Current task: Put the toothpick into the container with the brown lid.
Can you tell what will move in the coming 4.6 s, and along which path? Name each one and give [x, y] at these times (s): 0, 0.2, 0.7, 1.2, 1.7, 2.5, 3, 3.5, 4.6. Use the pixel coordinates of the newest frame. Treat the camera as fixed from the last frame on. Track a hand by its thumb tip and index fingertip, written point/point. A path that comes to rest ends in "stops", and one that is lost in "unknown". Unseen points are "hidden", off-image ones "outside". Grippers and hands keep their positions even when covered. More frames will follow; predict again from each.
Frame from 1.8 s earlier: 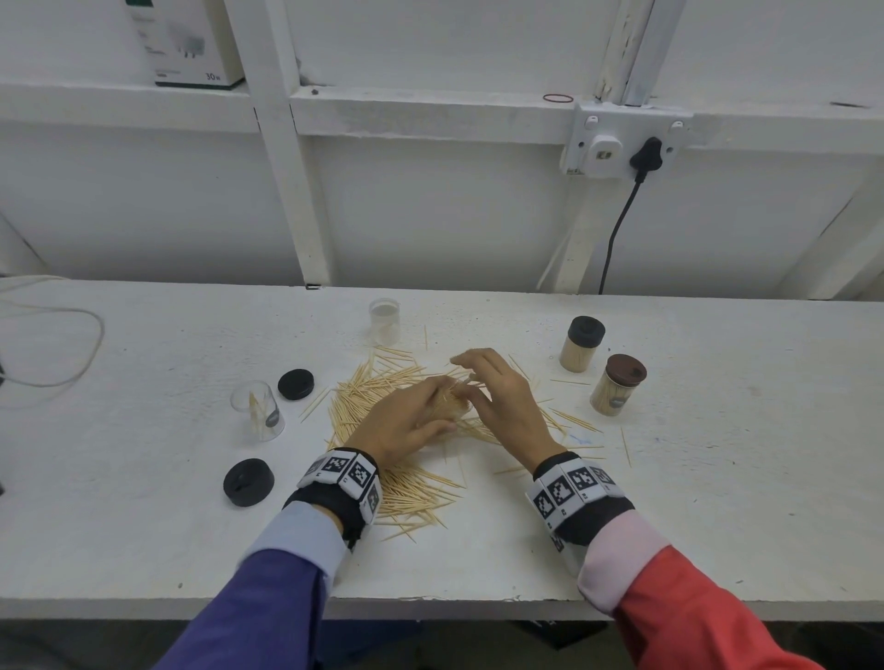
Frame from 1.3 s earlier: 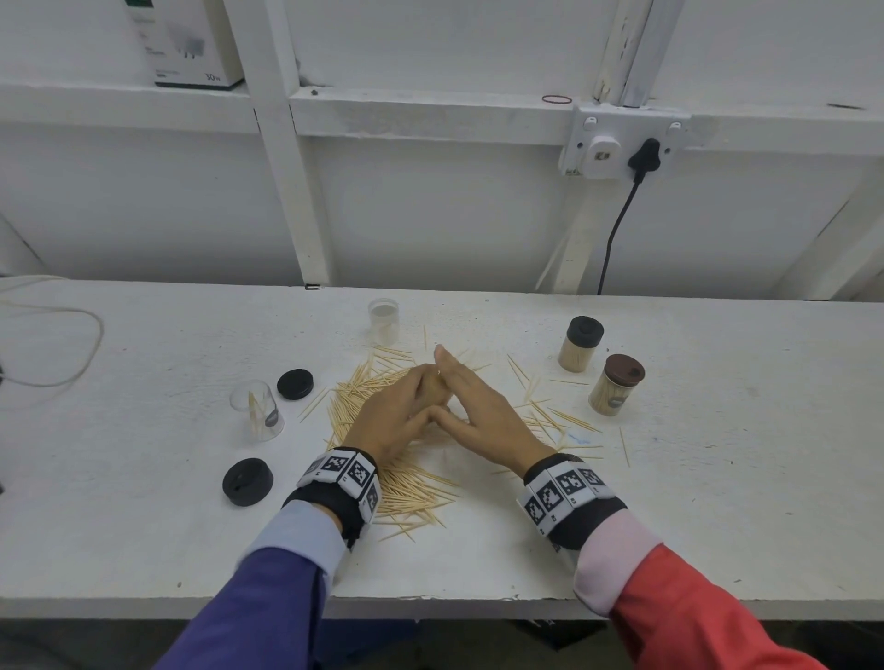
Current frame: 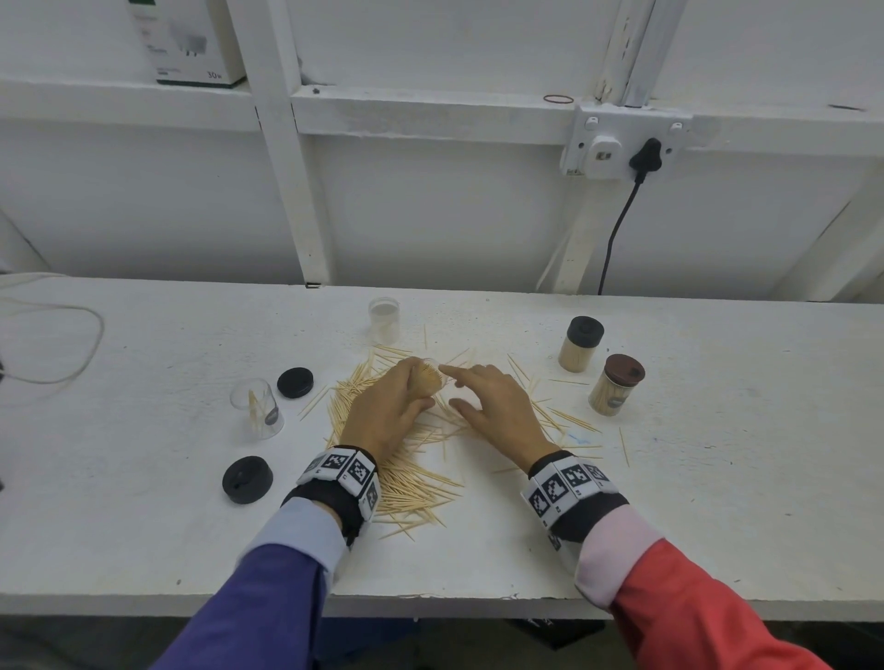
clear toothpick container: [423, 383] [415, 377] [416, 380] [415, 380] [440, 397] [443, 401] [439, 397] [431, 389] [434, 385]
small pinch of toothpicks: hidden [445, 418] [450, 421] [461, 390] [452, 386] hidden hidden hidden hidden
left hand: [432, 396]/[417, 360] [424, 392]/[408, 359] [424, 397]/[410, 360] [421, 394]/[409, 360] [446, 417]/[439, 373] [448, 420]/[446, 379] [457, 418]/[442, 385] [449, 401]/[432, 364] [445, 404]/[427, 365]
right hand: [453, 398]/[444, 367] [449, 410]/[450, 377] [470, 414]/[466, 419] [484, 386]/[475, 388] [462, 388]/[462, 386] [462, 388]/[450, 386] [465, 396]/[436, 354] [443, 390]/[438, 350] [526, 464]/[539, 432]

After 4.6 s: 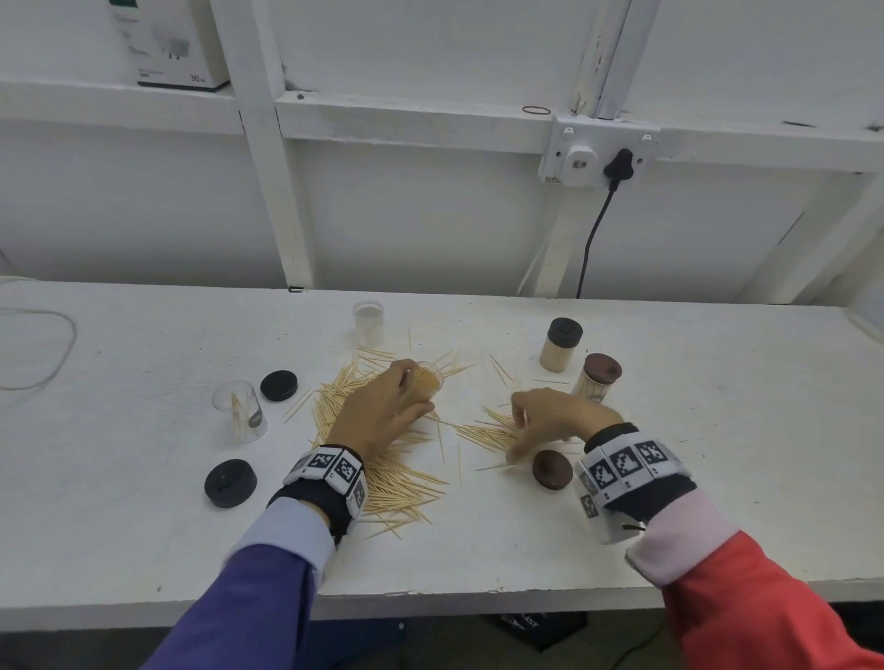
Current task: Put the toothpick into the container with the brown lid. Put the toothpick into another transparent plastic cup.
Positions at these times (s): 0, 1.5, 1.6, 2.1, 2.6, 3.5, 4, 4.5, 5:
clear toothpick container: [420, 384] [429, 374] [461, 352] [520, 335] stops
round brown lid: [552, 470] [441, 350] [470, 329] [520, 311] [527, 312] stops
transparent plastic cup: [369, 323] [369, 323] [369, 323] [369, 323] [369, 323] [348, 357] [334, 345] [334, 344] [341, 346]
left hand: [431, 403]/[412, 365] [429, 387]/[405, 347] [422, 384]/[403, 347] [410, 386]/[404, 361] [332, 376]/[334, 344] [342, 376]/[335, 341] [342, 361]/[316, 332] [345, 358]/[316, 328] [350, 361]/[322, 332]
right hand: [510, 461]/[522, 429] [428, 371]/[431, 340] [462, 346]/[464, 319] [519, 326]/[521, 307] [404, 326]/[386, 291] [358, 358]/[357, 339] [351, 371]/[363, 360] [332, 445]/[351, 390] [364, 421]/[365, 398]

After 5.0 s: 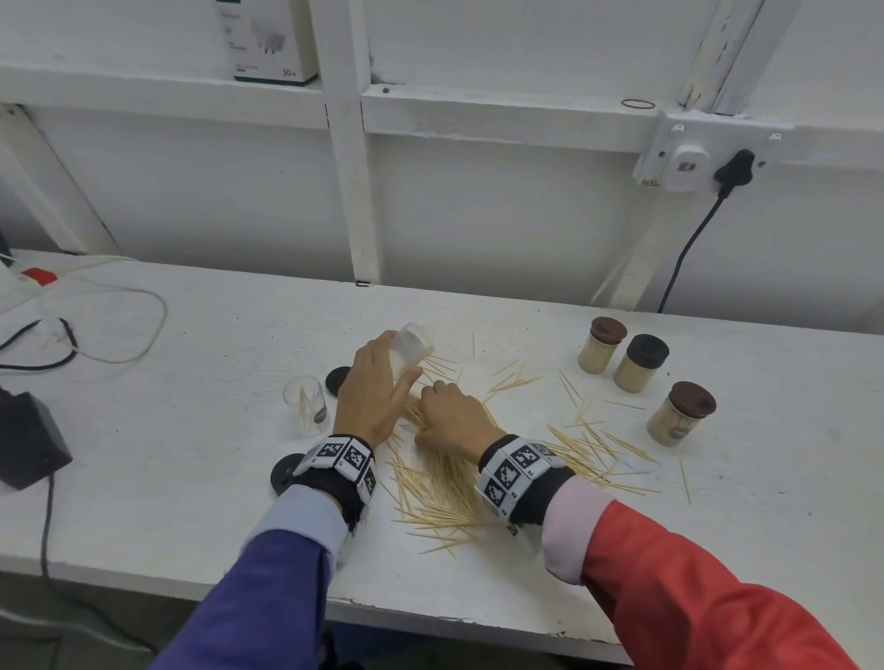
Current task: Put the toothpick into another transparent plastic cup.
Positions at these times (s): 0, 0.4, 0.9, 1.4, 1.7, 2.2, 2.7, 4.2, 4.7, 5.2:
transparent plastic cup: [407, 349] [418, 364] [422, 365] [424, 366] [424, 367] [428, 372] [439, 385] [434, 369] stops
bunch of wooden toothpicks: [421, 420] [436, 410] [458, 395] [476, 382] [488, 364] [503, 359] [506, 315] [454, 358] [457, 365] [444, 377]
left hand: [416, 366]/[389, 333] [416, 383]/[404, 343] [420, 384]/[410, 345] [423, 385]/[412, 346] [425, 387]/[414, 347] [432, 391]/[419, 352] [452, 409]/[425, 373] [451, 387]/[418, 359] [452, 391]/[424, 356] [453, 390]/[423, 353]
right hand: [424, 427]/[426, 403] [446, 413]/[446, 409] [459, 410]/[465, 407] [467, 390]/[480, 399] [477, 370]/[483, 380] [487, 347]/[487, 357] [494, 301]/[488, 308] [460, 337]/[436, 332] [477, 334]/[447, 327] [457, 343]/[441, 339]

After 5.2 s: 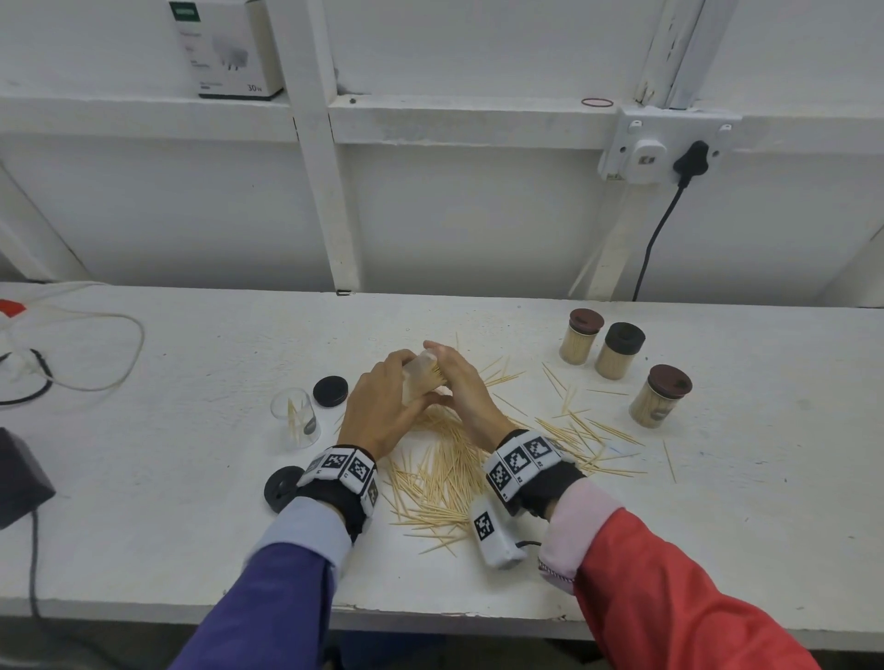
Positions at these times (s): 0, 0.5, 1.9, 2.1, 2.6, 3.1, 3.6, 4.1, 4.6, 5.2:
bunch of wooden toothpicks: hidden hidden [452, 440] [455, 443] [454, 439] [454, 428] [457, 411] [466, 384] [485, 363] [486, 325]
left hand: [440, 390]/[408, 356] [434, 396]/[410, 344] [428, 397]/[409, 360] [428, 396]/[409, 358] [426, 397]/[409, 360] [427, 397]/[410, 359] [428, 397]/[411, 361] [418, 387]/[396, 355] [424, 392]/[402, 360] [431, 411]/[414, 377]
right hand: [441, 344]/[425, 341] [437, 386]/[438, 353] [449, 463]/[457, 426] [444, 473]/[455, 421] [461, 458]/[459, 425] [479, 425]/[470, 424] [478, 416]/[476, 417] [471, 397]/[477, 398] [471, 355]/[472, 361] [476, 319]/[477, 327]

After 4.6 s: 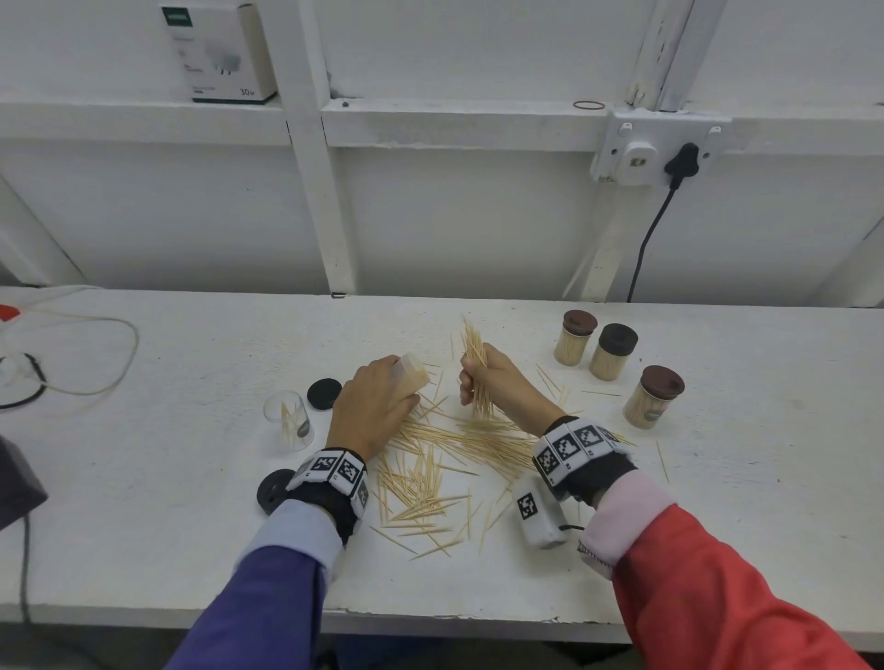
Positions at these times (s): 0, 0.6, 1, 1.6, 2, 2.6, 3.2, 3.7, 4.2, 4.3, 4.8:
transparent plastic cup: [409, 376] [417, 393] [417, 399] [417, 391] [415, 383] stops
bunch of wooden toothpicks: [478, 365] [479, 327] [468, 317] [446, 335] [439, 338] [430, 350] [421, 365] [421, 379] hidden hidden hidden
left hand: [417, 395]/[395, 362] [424, 413]/[408, 379] [424, 417]/[407, 383] [432, 409]/[406, 371] [431, 401]/[404, 370] [427, 399]/[400, 368] [430, 397]/[403, 366] [432, 401]/[410, 363] [430, 404]/[414, 367] [425, 403]/[408, 363] [407, 408]/[400, 352]
right hand: [464, 357]/[465, 362] [469, 321]/[470, 329] [457, 311]/[458, 318] [439, 328]/[433, 335] [430, 332]/[421, 344] [411, 353]/[400, 354] [423, 354]/[405, 352] [427, 362]/[412, 352] [434, 351]/[411, 359] [434, 348]/[414, 358] [435, 402]/[432, 371]

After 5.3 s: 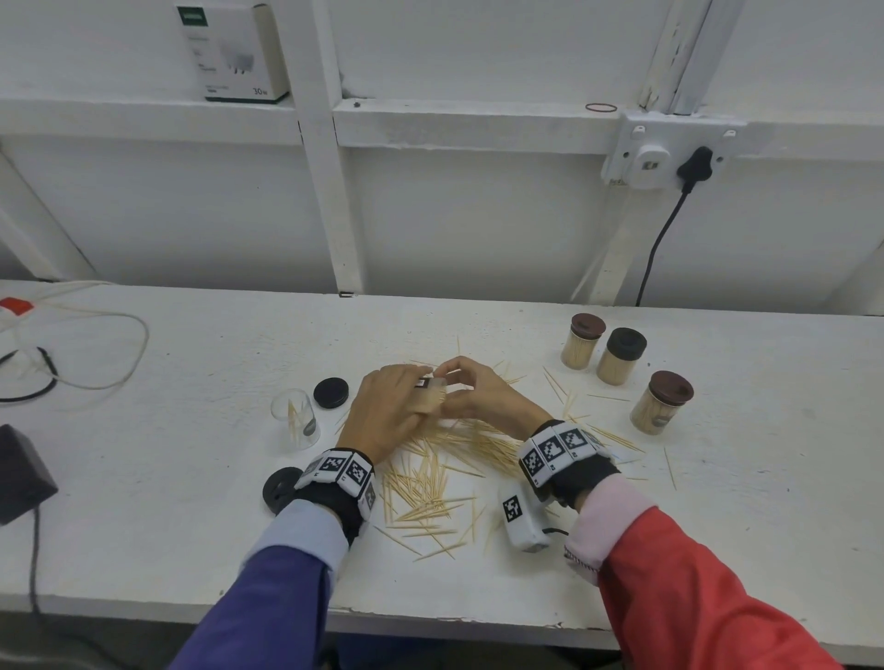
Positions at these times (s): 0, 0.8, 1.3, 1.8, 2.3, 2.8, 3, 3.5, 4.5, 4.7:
bunch of wooden toothpicks: hidden hidden [499, 440] [496, 445] [489, 437] [484, 427] [483, 424] [486, 415] [481, 376] [473, 385]
left hand: [432, 406]/[426, 373] [433, 408]/[419, 372] [433, 413]/[416, 376] [430, 417]/[413, 379] [433, 419]/[414, 380] [438, 420]/[420, 383] [449, 422]/[430, 385] stops
right hand: [437, 411]/[433, 377] [491, 421]/[486, 424] [512, 418]/[510, 413] [504, 465]/[493, 431] [516, 439]/[507, 435] [513, 428]/[500, 425] [511, 427]/[500, 427] [506, 424]/[505, 421] [476, 390]/[481, 394] [470, 398]/[475, 403]

